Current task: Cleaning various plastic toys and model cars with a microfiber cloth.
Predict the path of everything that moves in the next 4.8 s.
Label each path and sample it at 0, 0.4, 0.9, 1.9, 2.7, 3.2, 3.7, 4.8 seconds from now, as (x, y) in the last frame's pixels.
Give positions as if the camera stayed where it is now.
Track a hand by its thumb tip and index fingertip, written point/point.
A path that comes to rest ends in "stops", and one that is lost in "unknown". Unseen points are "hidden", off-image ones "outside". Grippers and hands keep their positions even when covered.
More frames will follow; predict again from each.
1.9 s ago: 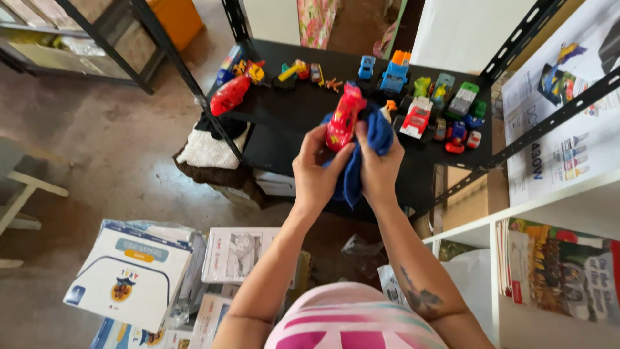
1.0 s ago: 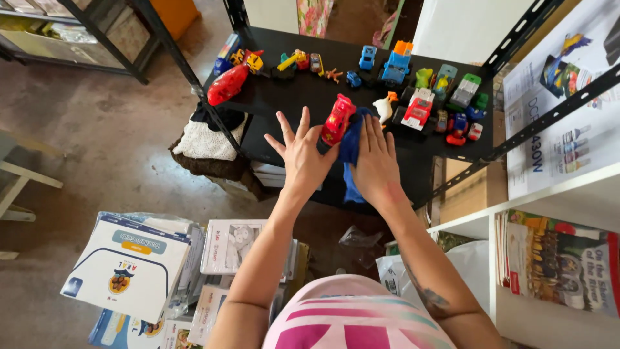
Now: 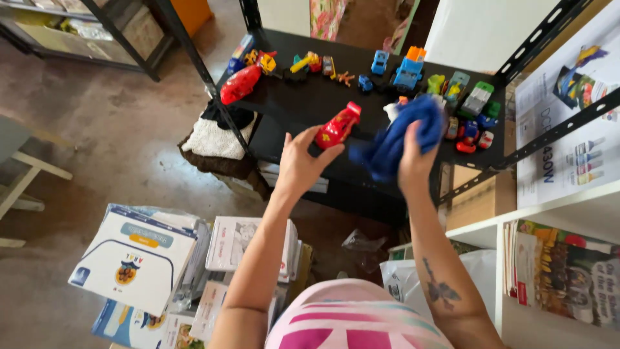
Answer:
red toy race car: (337, 127) (359, 159) (321, 102) (359, 152) (361, 163) (361, 130) (363, 142) (354, 123)
blue microfiber cloth: (399, 139) (369, 138) (376, 136) (378, 146) (361, 127) (378, 140) (384, 154) (411, 135)
left hand: (343, 151)/(325, 129) (367, 174)/(356, 146) (303, 116)/(307, 105) (365, 172)/(357, 141) (367, 180)/(366, 149) (343, 133)/(362, 137) (353, 159)/(354, 151) (357, 147)/(338, 121)
right hand: (411, 125)/(429, 109) (360, 132)/(371, 129) (394, 121)/(396, 93) (370, 122)/(377, 125) (350, 120)/(362, 124) (355, 130)/(372, 118) (370, 156)/(380, 116) (401, 134)/(417, 114)

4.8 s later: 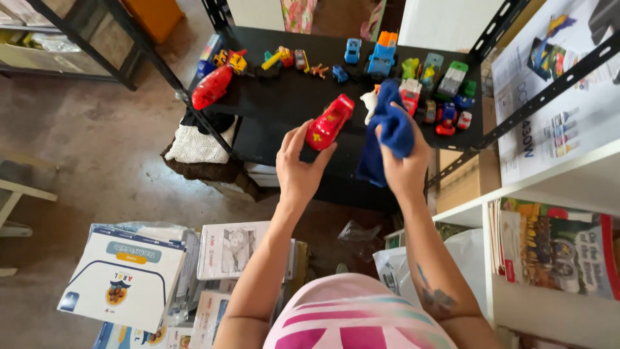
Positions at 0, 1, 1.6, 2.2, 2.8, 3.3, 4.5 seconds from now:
red toy race car: (329, 122) (354, 123) (619, 201) hidden outside hidden hidden
blue microfiber cloth: (387, 131) (391, 140) (584, 249) outside outside outside outside
left hand: (335, 146)/(313, 121) (350, 144)/(342, 132) (536, 228)/(538, 174) outside outside outside outside
right hand: (377, 131)/(391, 108) (400, 120)/(407, 110) (555, 227)/(619, 206) outside outside outside outside

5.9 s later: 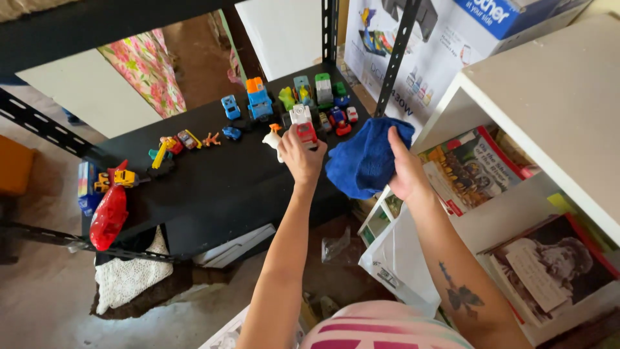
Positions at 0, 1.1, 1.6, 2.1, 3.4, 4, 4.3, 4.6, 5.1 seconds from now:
blue microfiber cloth: (366, 158) (338, 225) (320, 251) (347, 224) (307, 223) (336, 215) (308, 266) (322, 177) (323, 243)
red and white toy monster truck: (304, 127) (301, 243) (291, 241) (308, 278) (295, 261) (304, 268) (283, 262) (256, 254) (273, 222)
left hand: (319, 145)/(297, 124) (334, 246)/(259, 227) (296, 254)/(285, 238) (301, 262)/(304, 262) (286, 258)/(291, 260) (321, 276)/(302, 271) (318, 272)/(308, 269) (271, 256)/(258, 243) (305, 242)/(285, 224)
right hand: (386, 126)/(382, 130) (333, 196)/(333, 204) (310, 283)/(300, 213) (321, 215)/(329, 189) (290, 222)/(305, 200) (313, 240)/(300, 201) (281, 264)/(302, 244) (302, 174)/(297, 170) (297, 224)/(300, 189)

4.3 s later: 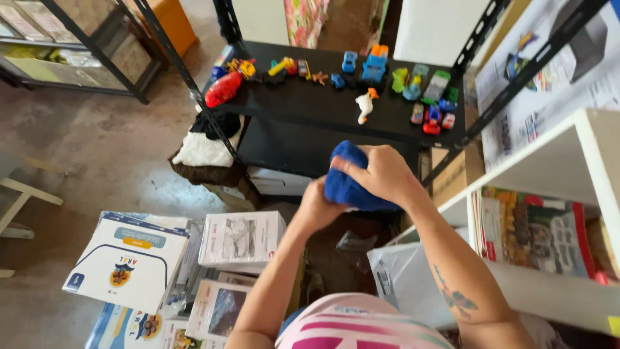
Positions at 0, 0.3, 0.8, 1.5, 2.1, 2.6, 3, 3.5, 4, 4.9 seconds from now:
blue microfiber cloth: (351, 179) (406, 116) (372, 170) (401, 152) (476, 238) outside outside outside outside (453, 217)
red and white toy monster truck: (337, 160) (322, 141) (346, 131) (355, 169) (445, 205) outside outside outside outside hidden
left hand: (351, 202)/(345, 195) (330, 153)/(326, 142) (356, 174)/(350, 150) (343, 172)/(338, 156) (433, 216)/(429, 175) outside outside outside outside (431, 204)/(435, 214)
right hand: (334, 161)/(355, 164) (393, 97)/(388, 106) (364, 139)/(382, 120) (381, 131)/(375, 131) (533, 207)/(490, 230) outside outside outside outside (461, 200)/(493, 207)

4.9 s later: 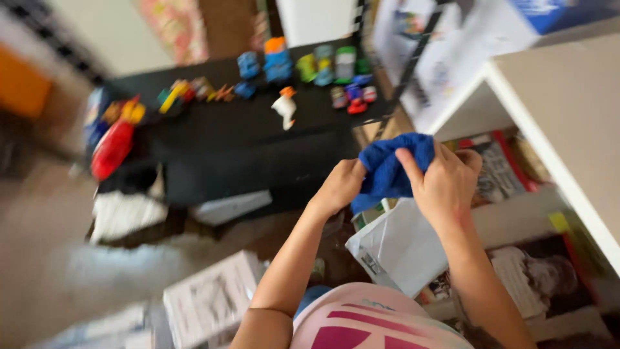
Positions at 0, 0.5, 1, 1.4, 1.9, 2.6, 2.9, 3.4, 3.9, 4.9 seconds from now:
blue microfiber cloth: (390, 170) (333, 191) (298, 132) (294, 119) (270, 138) (253, 170) (272, 163) (241, 161) (274, 120) (274, 142)
white toy goose: (285, 108) (285, 108) (281, 88) (270, 102) (238, 112) (225, 132) (220, 145) (241, 144) (259, 144) (226, 130)
left hand: (368, 164)/(375, 171) (318, 151)/(319, 138) (295, 92)/(267, 83) (280, 109)/(260, 87) (247, 157)/(228, 113) (233, 133)/(230, 123) (206, 142)/(212, 125) (231, 151)/(249, 153) (275, 147)/(251, 134) (200, 127)/(244, 122)
right hand: (390, 154)/(417, 149) (369, 150)/(355, 176) (273, 139)/(275, 113) (270, 114)/(270, 93) (250, 134)/(261, 112) (240, 161)/(248, 168) (251, 169)/(262, 171) (231, 154)/(231, 131) (252, 108)/(265, 98) (263, 114)/(233, 107)

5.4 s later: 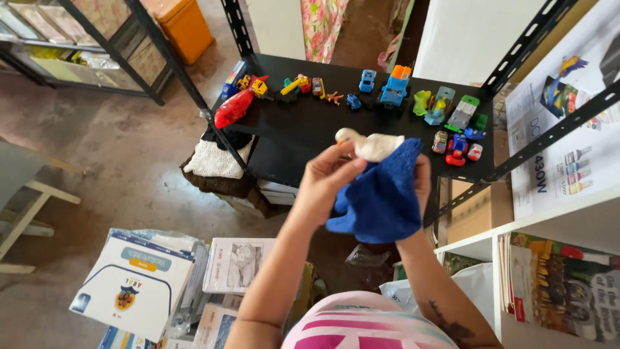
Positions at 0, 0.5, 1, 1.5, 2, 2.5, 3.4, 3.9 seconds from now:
blue microfiber cloth: (382, 196) (391, 203) (386, 180) (375, 179) (377, 172) (342, 169) (357, 161) (360, 170)
white toy goose: (376, 147) (363, 118) (351, 120) (346, 135) (354, 152) (325, 124) (348, 161) (327, 130)
left hand: (365, 167)/(358, 148) (344, 130)/(354, 110) (339, 136)/(340, 120) (350, 152)/(340, 130) (365, 173)/(355, 147) (336, 161)/(326, 150) (362, 180)/(337, 149) (334, 156)/(327, 129)
right hand: (385, 165)/(399, 159) (397, 160)/(392, 153) (382, 152)/(380, 141) (392, 178)/(390, 162) (346, 170)/(344, 137) (324, 173)/(324, 137) (343, 115)/(354, 136) (347, 153)/(352, 135)

